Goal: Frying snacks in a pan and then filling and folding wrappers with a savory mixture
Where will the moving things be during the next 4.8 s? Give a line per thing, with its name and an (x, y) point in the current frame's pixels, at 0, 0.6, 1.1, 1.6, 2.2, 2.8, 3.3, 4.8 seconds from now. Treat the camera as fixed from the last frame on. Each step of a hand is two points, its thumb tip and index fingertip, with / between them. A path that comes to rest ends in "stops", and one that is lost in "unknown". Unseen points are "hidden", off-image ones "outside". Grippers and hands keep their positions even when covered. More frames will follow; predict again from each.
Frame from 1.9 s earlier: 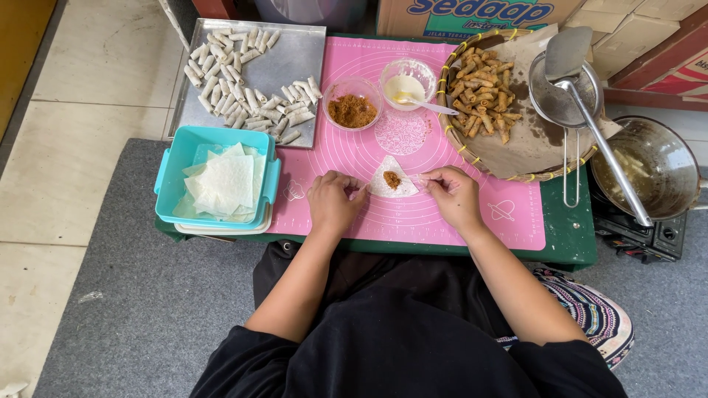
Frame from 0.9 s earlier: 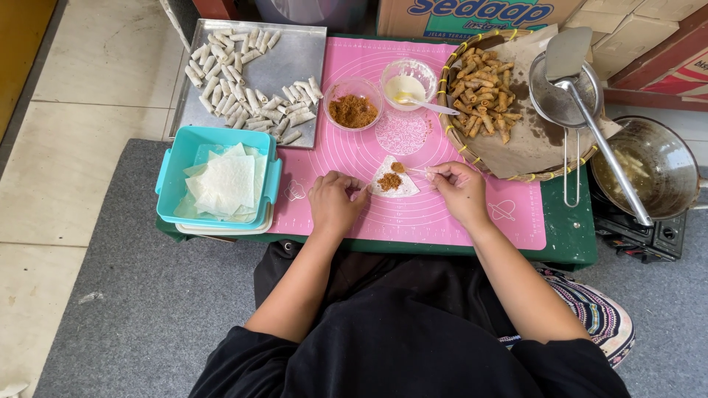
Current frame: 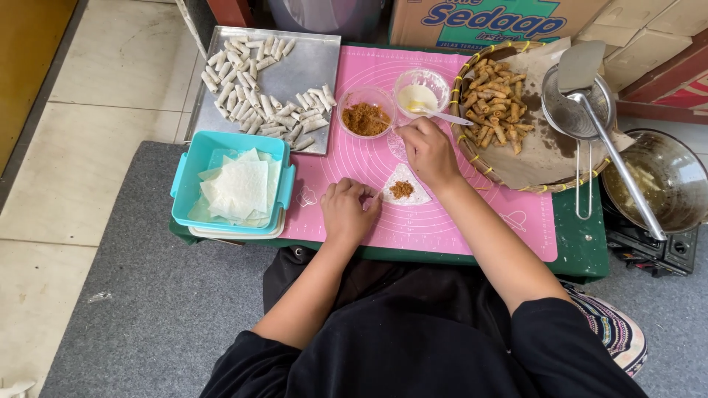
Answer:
small clear plastic spoon: (386, 123) (420, 180) (422, 189) (426, 181) (428, 189) (384, 129) (387, 121) (387, 121)
long white plastic spoon: (442, 116) (442, 116) (442, 116) (442, 116) (442, 116) (442, 116) (438, 112) (474, 83)
left hand: (379, 197)/(371, 197) (378, 196)/(369, 197) (379, 196)/(369, 198) (378, 196)/(369, 197) (378, 196)/(368, 198) (377, 196)/(366, 199) (392, 118)/(380, 118) (422, 134)/(421, 72)
right hand: (403, 133)/(395, 136) (439, 176)/(429, 183) (435, 189)/(428, 195) (447, 185)/(438, 190) (448, 193)/(440, 199) (396, 135)/(394, 128) (440, 128)/(441, 112) (489, 77)/(489, 69)

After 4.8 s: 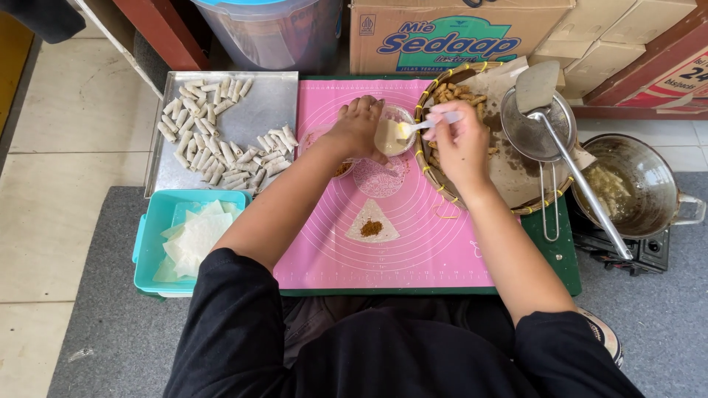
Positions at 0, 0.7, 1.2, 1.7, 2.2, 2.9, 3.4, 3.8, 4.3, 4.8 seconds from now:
long white plastic spoon: (427, 124) (429, 136) (438, 122) (436, 136) (410, 194) (410, 202) (419, 203) (408, 205) stops
left hand: (388, 167)/(381, 103) (388, 161)/(374, 103) (388, 161)/(373, 102) (344, 122)/(331, 99) (353, 231)/(357, 220) stops
right hand: (442, 117)/(440, 109) (452, 131)/(450, 124) (461, 120)/(461, 114) (477, 141)/(480, 135) (442, 189)/(446, 183) (441, 198)/(444, 193) (452, 200)/(457, 195) (436, 201)/(440, 197) stops

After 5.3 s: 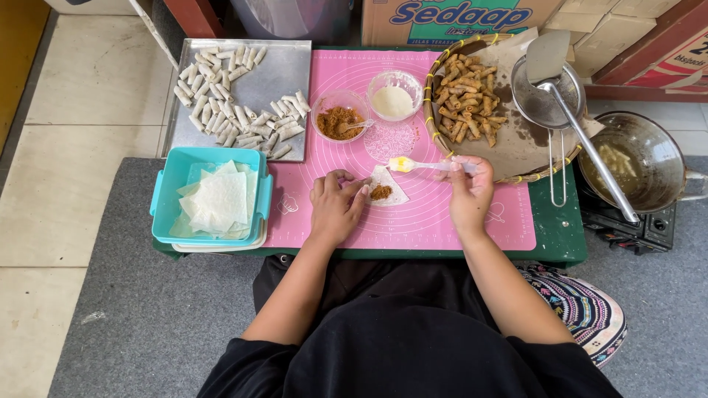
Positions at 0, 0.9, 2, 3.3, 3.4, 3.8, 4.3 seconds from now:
long white plastic spoon: (428, 166) (417, 109) (423, 115) stops
left hand: (366, 191)/(368, 185) (366, 192)/(369, 184) (358, 203)/(349, 204) (367, 205)/(359, 203) (367, 205)/(359, 203) (376, 206)/(371, 201) (381, 207)/(375, 201)
right hand: (459, 163)/(463, 160) (430, 109)/(442, 96) (402, 200)/(407, 197) (373, 202)/(378, 193) (380, 198)/(381, 193) (390, 197)/(385, 188) (395, 195)/(389, 186)

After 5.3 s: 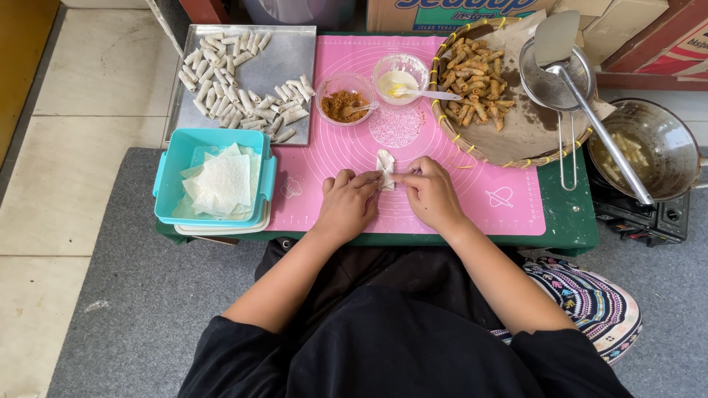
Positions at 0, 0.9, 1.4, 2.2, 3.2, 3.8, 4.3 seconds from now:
left hand: (373, 201)/(379, 188) (374, 202)/(378, 188) (376, 193)/(374, 186) (378, 194)/(376, 185) (378, 184)/(373, 177) stops
right hand: (410, 184)/(392, 181) (410, 188)/(395, 184) (410, 189)/(395, 184) (394, 188)/(396, 186) (394, 183)/(394, 180) stops

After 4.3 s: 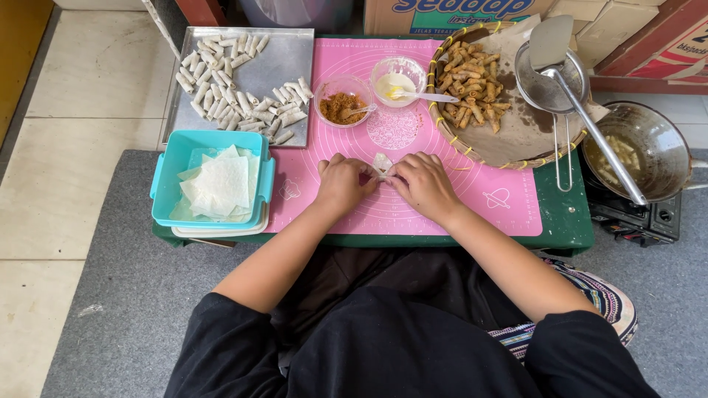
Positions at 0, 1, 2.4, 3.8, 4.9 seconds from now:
left hand: (375, 182)/(370, 179) (373, 178)/(369, 174) (373, 174)/(366, 171) (374, 169)/(367, 166) (371, 165)/(369, 155)
right hand: (391, 181)/(393, 176) (393, 178)/(393, 170) (395, 170)/(398, 167) (397, 169)/(399, 165) (393, 161)/(393, 159)

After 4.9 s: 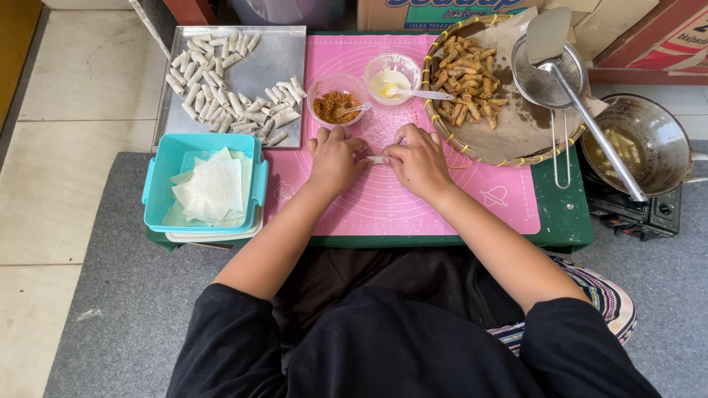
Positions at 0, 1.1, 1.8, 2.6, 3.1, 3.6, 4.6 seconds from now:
triangular spring roll wrapper with filling: (377, 160) (382, 153) (384, 152) (365, 137) (241, 71) hidden hidden
bunch of uncooked white rolls: (216, 87) (216, 87) (216, 87) (216, 87) (216, 87) (216, 87) (205, 73)
left hand: (366, 164)/(363, 153) (365, 165)/(368, 156) (370, 163)/(370, 153) (360, 151)/(358, 135) (242, 79)/(240, 71) (250, 79)/(242, 74) (214, 77)/(224, 66)
right hand: (388, 159)/(388, 158) (390, 154)/(388, 152) (396, 158)/(394, 145) (376, 146)/(381, 115) (356, 126)/(359, 100) (348, 122)/(350, 98) (250, 84)/(244, 85)

